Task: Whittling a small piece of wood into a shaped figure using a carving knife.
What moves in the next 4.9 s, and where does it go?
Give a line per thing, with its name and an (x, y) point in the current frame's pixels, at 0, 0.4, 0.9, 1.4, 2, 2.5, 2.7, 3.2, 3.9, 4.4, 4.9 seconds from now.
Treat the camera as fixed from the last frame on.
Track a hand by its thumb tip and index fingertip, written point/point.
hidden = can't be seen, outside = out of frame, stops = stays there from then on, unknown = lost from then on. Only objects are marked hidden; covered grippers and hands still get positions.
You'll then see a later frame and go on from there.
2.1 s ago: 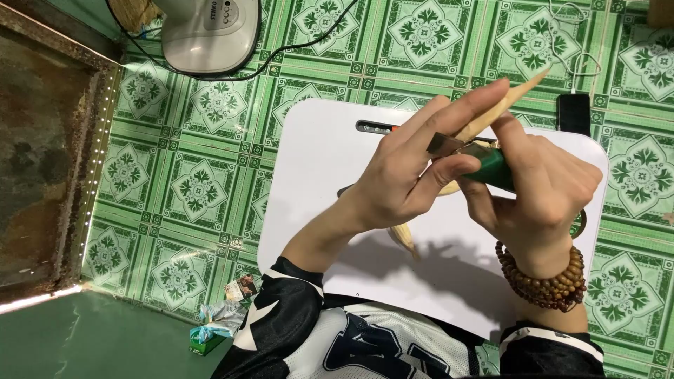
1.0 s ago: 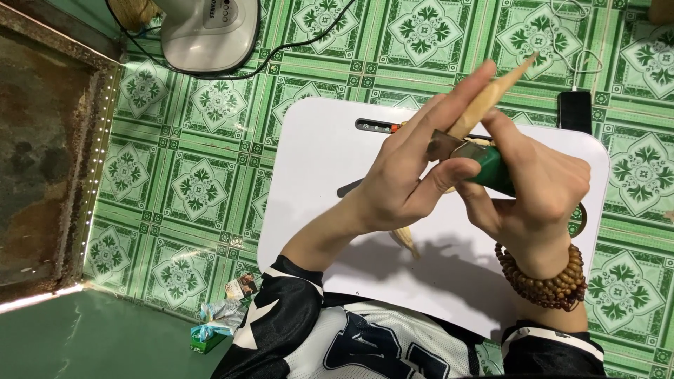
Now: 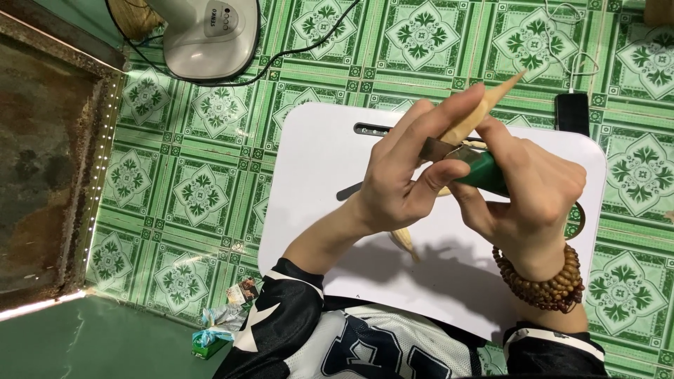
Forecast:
long tapered pale wood piece: (472, 119) (468, 128) (455, 140) (427, 102) (448, 123) (455, 132) (458, 138) (455, 129) (443, 123) (456, 129) (459, 129)
green-handled utility knife: (479, 168) (575, 159) (553, 185) (501, 159) (485, 164) (484, 168) (483, 171) (482, 166) (493, 162) (489, 165) (486, 166)
left hand: (468, 172)/(472, 96) (473, 160)/(476, 98) (462, 171)/(456, 131) (400, 127)/(448, 53) (459, 164)/(468, 82) (469, 185)/(477, 90) (463, 185)/(480, 103) (465, 173)/(479, 92) (472, 185)/(470, 77) (461, 173)/(477, 94) (465, 181)/(480, 97)
right hand: (447, 160)/(479, 116) (523, 146)/(565, 97) (489, 176)/(500, 162) (456, 176)/(489, 126) (459, 154)/(487, 114) (455, 168)/(476, 124) (450, 166)/(477, 127) (450, 155)/(489, 109) (465, 166)/(486, 120) (453, 157)/(486, 114) (458, 166)/(483, 118)

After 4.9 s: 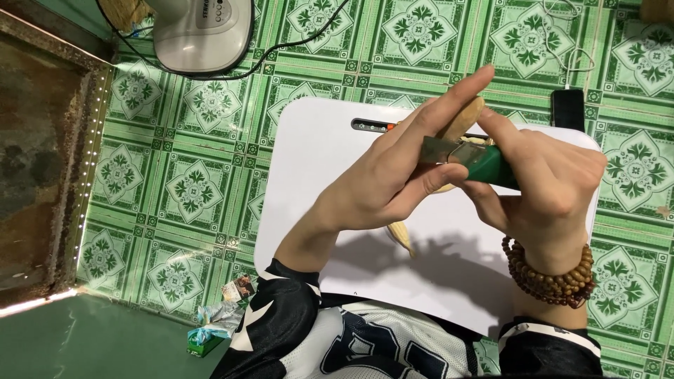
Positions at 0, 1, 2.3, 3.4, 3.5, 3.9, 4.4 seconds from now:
long tapered pale wood piece: (457, 125) (458, 122) (435, 136) (468, 156) (457, 164) (444, 173) (435, 131)
green-handled utility knife: (483, 162) (482, 160) (492, 164) (505, 181) (500, 184) (539, 179) (516, 163)
left hand: (462, 178)/(479, 92) (464, 177)/(477, 88) (419, 157)/(457, 95) (439, 177)/(488, 138) (446, 185)/(479, 145) (443, 193)/(433, 167) (433, 157)/(404, 145)
right hand: (455, 163)/(481, 114) (453, 157)/(479, 107) (436, 168)/(458, 134) (464, 172)/(471, 151) (457, 176)/(467, 159) (475, 176)/(491, 135) (483, 167)/(511, 135)

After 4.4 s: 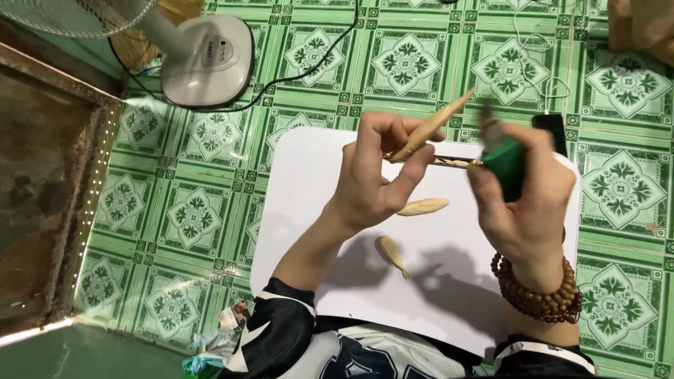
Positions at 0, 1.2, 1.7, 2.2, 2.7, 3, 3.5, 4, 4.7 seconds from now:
long tapered pale wood piece: (428, 128) (443, 124) (451, 130) (442, 127) (447, 131) (443, 125) stops
green-handled utility knife: (502, 158) (451, 182) (455, 183) (454, 181) (452, 180) (453, 179) (458, 177) (451, 179) (450, 178)
left hand: (427, 153)/(400, 141) (434, 193)/(437, 109) (437, 187)/(450, 114) (440, 185)/(443, 110) (443, 183)/(449, 114) (444, 184)/(443, 106) (443, 174)/(442, 106) stops
right hand: (473, 164)/(496, 132) (431, 185)/(445, 150) (435, 182)/(452, 147) (433, 180)/(446, 142) (431, 173)/(454, 136) (432, 177)/(450, 138) (436, 167)/(460, 126) (432, 174)/(454, 133) (428, 173)/(453, 130)

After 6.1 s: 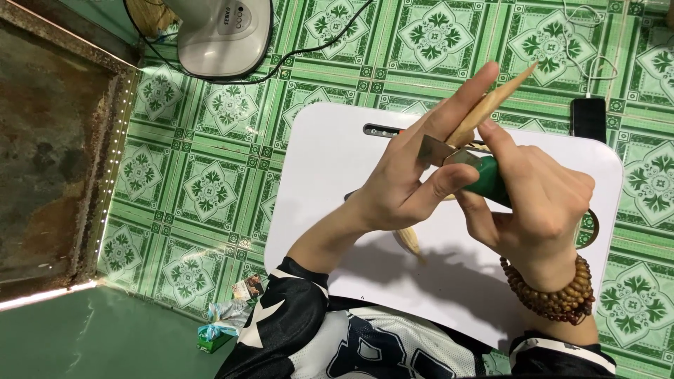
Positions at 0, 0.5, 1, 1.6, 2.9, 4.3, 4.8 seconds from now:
left hand: (476, 174)/(487, 89) (481, 178)/(496, 102) (475, 162)/(487, 79) (493, 176)/(489, 75) (473, 172)/(486, 81) (484, 167)/(490, 84) (487, 170)/(490, 102)
right hand: (455, 168)/(486, 121) (463, 161)/(496, 120) (450, 173)/(473, 127) (471, 151)/(496, 117) (456, 166)/(484, 124) (464, 160)/(498, 118) (470, 163)/(503, 125)

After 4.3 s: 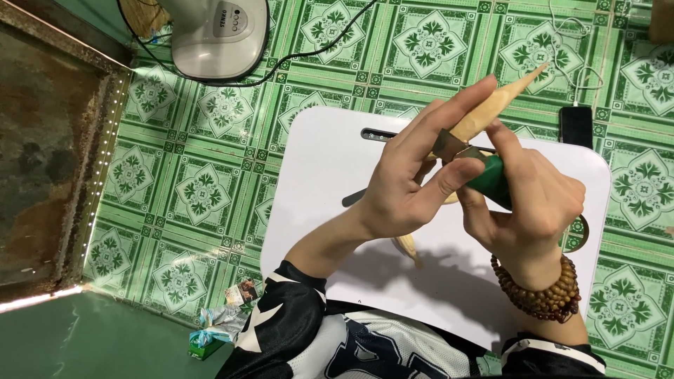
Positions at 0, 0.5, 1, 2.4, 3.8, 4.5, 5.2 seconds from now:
long tapered pale wood piece: (487, 111) (484, 125) (495, 127) (492, 127) (480, 158) (469, 140) (479, 136)
green-handled utility knife: (487, 172) (488, 174) (507, 171) (498, 171) (597, 162) (525, 166) (492, 181)
left hand: (480, 170)/(485, 90) (483, 172)/(486, 107) (472, 173)/(494, 115) (481, 174)/(495, 107) (454, 163)/(481, 135) (462, 164)/(502, 111) (472, 188)/(492, 114)
right hand: (460, 163)/(492, 122) (465, 166)/(497, 129) (478, 164)/(514, 127) (474, 167)/(506, 127) (533, 170)/(530, 155) (481, 169)/(518, 128) (462, 179)/(486, 150)

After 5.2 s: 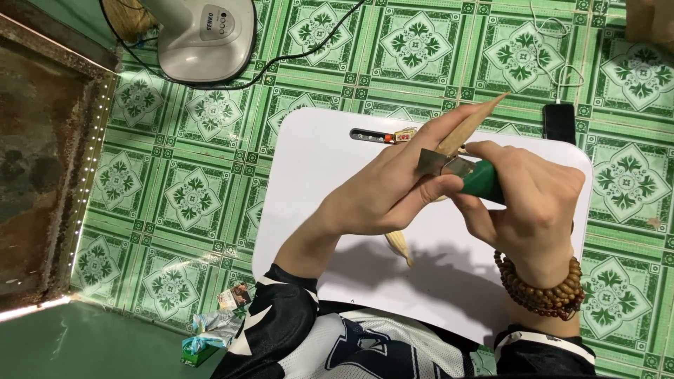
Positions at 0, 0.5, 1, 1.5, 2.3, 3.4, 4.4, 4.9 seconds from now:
long tapered pale wood piece: (461, 133) (437, 141) (449, 122) (456, 123) (455, 118) (437, 118) (430, 124) (436, 125)
green-handled utility knife: (476, 177) (486, 163) (468, 175) (475, 165) (472, 165) (518, 175) (469, 163) (476, 164)
left hand: (456, 184)/(473, 111) (466, 167)/(474, 125) (455, 184)/(463, 86) (459, 166)/(468, 94) (462, 169)/(465, 92) (426, 133)/(457, 90) (435, 168)/(454, 79) (443, 169)/(460, 80)
right hand: (447, 176)/(470, 147) (457, 156)/(487, 127) (441, 180)/(460, 150) (448, 156)/(476, 132) (445, 158)/(471, 135) (451, 193)/(481, 142) (443, 163)/(464, 125) (451, 160)/(473, 121)

